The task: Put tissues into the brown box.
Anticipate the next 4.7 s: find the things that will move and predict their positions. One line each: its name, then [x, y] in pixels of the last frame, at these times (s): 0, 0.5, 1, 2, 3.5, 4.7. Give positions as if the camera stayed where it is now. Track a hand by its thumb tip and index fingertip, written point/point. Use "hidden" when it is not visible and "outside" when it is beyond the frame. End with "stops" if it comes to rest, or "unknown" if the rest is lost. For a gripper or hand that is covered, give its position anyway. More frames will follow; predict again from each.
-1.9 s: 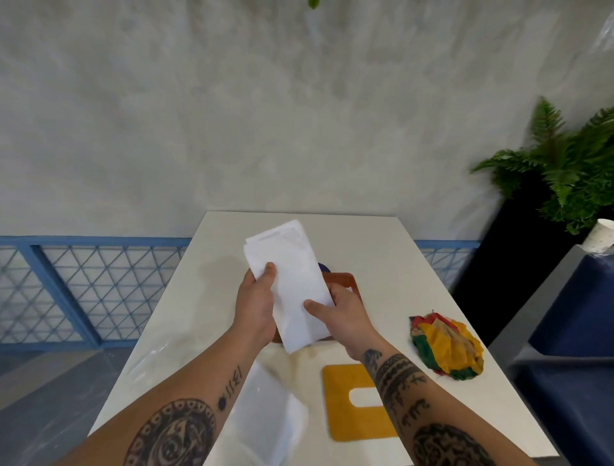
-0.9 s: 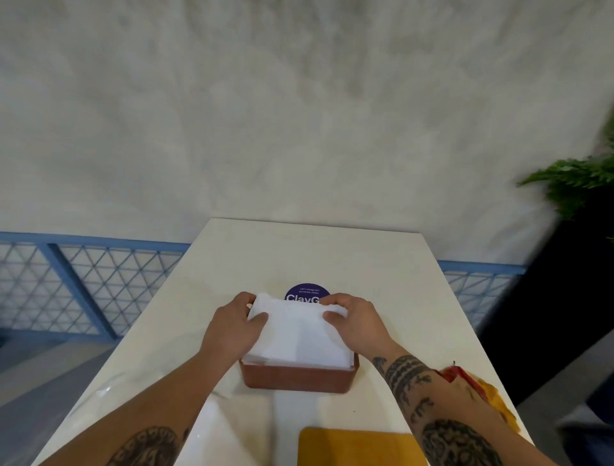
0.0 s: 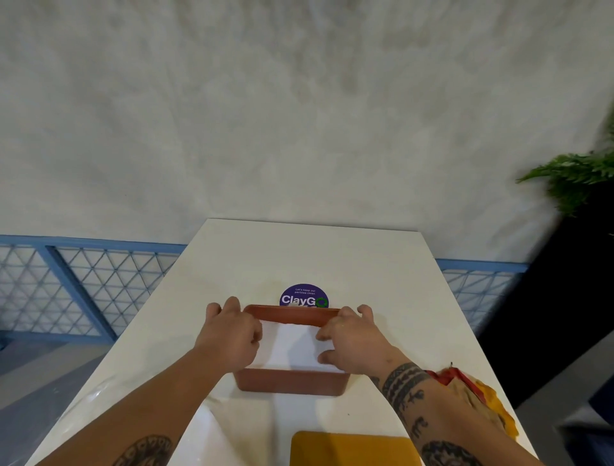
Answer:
white folded tissues: [291, 347] [290, 348] [256, 363] [256, 363] [256, 363] hidden
white folded tissues: hidden hidden hidden outside [199, 445] [285, 316]
left hand: [258, 337]/[261, 335] [256, 331]/[260, 335] [209, 347]/[218, 341] outside/[201, 409] [216, 448]/[227, 403] [277, 280]/[280, 275]
right hand: [320, 353]/[325, 339] [321, 354]/[322, 341] [277, 346]/[275, 339] outside/[248, 465] [245, 385]/[243, 384] [302, 307]/[307, 284]

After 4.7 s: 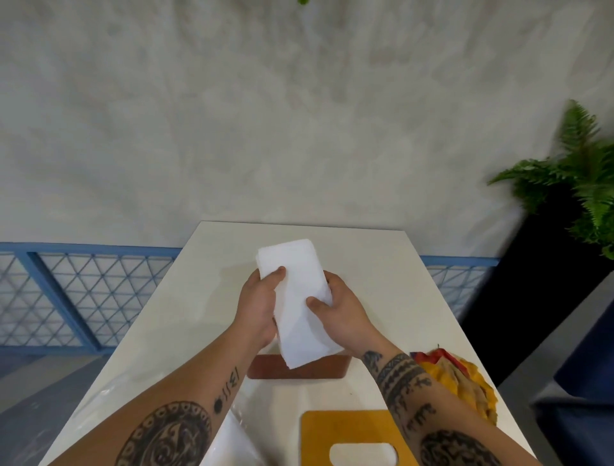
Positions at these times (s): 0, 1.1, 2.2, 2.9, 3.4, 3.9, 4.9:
white folded tissues: [298, 301] [306, 322] [307, 332] [252, 381] stops
white folded tissues: hidden hidden hidden hidden outside [227, 464] [242, 428]
left hand: [285, 272]/[287, 268] [263, 310]/[253, 294] [269, 349]/[266, 324] [232, 353]/[231, 357] outside/[217, 398] [222, 465]/[210, 393] outside/[236, 392]
right hand: [310, 294]/[312, 274] [327, 308]/[318, 296] [331, 346]/[321, 323] [285, 343]/[285, 333] [245, 464]/[261, 454] [248, 437]/[256, 434] [263, 396]/[261, 391]

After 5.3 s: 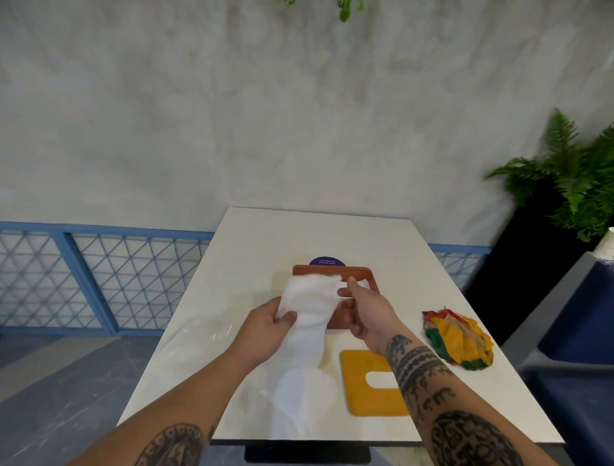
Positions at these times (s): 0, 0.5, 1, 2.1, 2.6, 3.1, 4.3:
white folded tissues: [307, 315] [320, 297] [343, 263] [333, 290] stops
left hand: [293, 311]/[301, 305] [304, 267]/[310, 271] [326, 242]/[321, 234] [305, 281]/[304, 266] [312, 294]/[306, 286] [301, 276]/[303, 273] [281, 373]/[272, 335]
right hand: [351, 280]/[339, 296] [339, 284]/[339, 277] [373, 266]/[364, 259] [357, 271]/[351, 268] [354, 295]/[353, 281] [352, 270]/[350, 269] [309, 373]/[316, 363]

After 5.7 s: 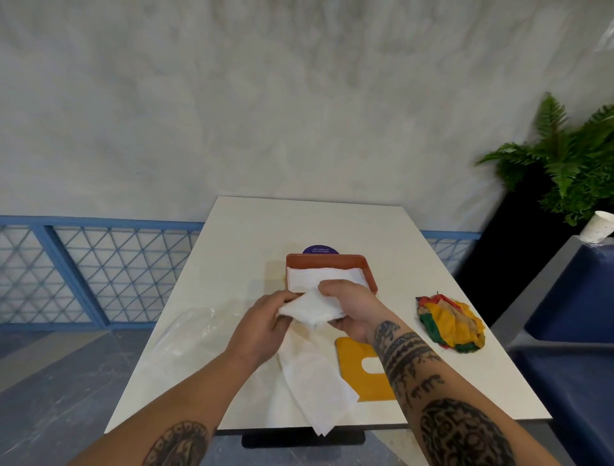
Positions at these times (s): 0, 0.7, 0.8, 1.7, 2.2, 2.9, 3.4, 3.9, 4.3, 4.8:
white folded tissues: [313, 307] [307, 252] [312, 254] [325, 276] [328, 274] [328, 280] [328, 280] hidden hidden hidden
white folded tissues: [316, 382] [316, 382] [316, 382] [316, 382] [316, 382] [315, 377] [316, 370] [323, 277] [329, 267] [327, 281]
left hand: [291, 314]/[300, 295] [301, 236]/[300, 232] [303, 232]/[298, 228] [294, 272]/[289, 254] [300, 274]/[300, 265] [303, 337]/[306, 328] [306, 330]/[303, 328] [298, 260]/[294, 263] [307, 251]/[291, 263] [305, 277]/[300, 260]
right hand: [320, 286]/[319, 285] [333, 259]/[326, 248] [340, 262]/[329, 251] [348, 263]/[334, 260] [328, 286]/[324, 288] [310, 336]/[317, 334] [317, 337]/[324, 337] [345, 265]/[345, 270] [349, 256]/[351, 258] [344, 271]/[343, 260]

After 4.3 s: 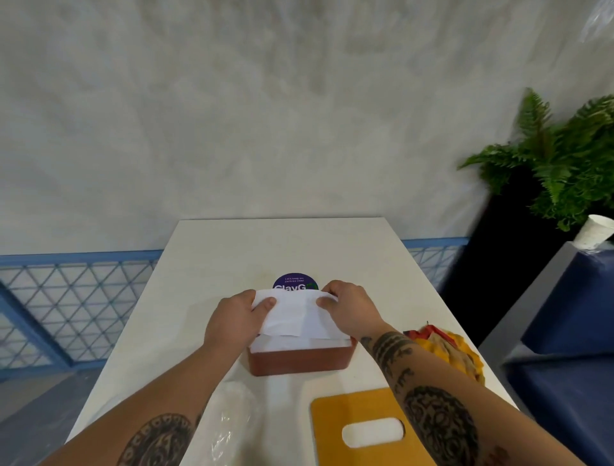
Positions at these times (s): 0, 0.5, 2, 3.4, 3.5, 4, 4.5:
white folded tissues: [296, 315] [296, 329] [296, 330] [298, 330] [299, 330] [297, 333] [300, 329]
left hand: [269, 296]/[250, 315] [270, 325]/[264, 304] [289, 326]/[281, 335] [266, 311]/[273, 307] [260, 312]/[273, 310] [286, 321]/[294, 322] [266, 315]/[274, 314]
right hand: [321, 297]/[323, 299] [317, 314]/[316, 299] [309, 321]/[306, 333] [314, 315]/[316, 307] [316, 307]/[318, 307] [305, 326]/[301, 323] [325, 306]/[323, 303]

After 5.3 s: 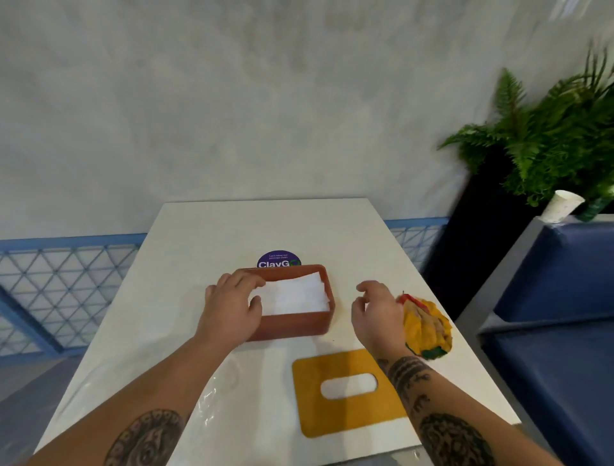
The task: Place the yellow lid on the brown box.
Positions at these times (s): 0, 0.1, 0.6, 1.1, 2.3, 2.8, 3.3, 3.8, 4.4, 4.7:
white folded tissues: [290, 296] [290, 296] [290, 296] [290, 296] [290, 296] [290, 296] [268, 288] stops
yellow slotted lid: [349, 388] [349, 388] [340, 387] [347, 347] [281, 290] stops
left hand: [255, 300]/[264, 285] [264, 313]/[271, 305] [301, 379]/[282, 381] [308, 339]/[307, 339] [233, 285]/[230, 276] [241, 284]/[243, 265] [257, 287]/[264, 270] stops
right hand: [361, 299]/[358, 287] [370, 320]/[373, 308] [372, 376]/[387, 362] [377, 344]/[407, 328] [318, 281]/[321, 273] [298, 284]/[286, 283] [265, 290]/[270, 287] [256, 286]/[259, 287] [262, 287]/[272, 293] [264, 286]/[266, 289]

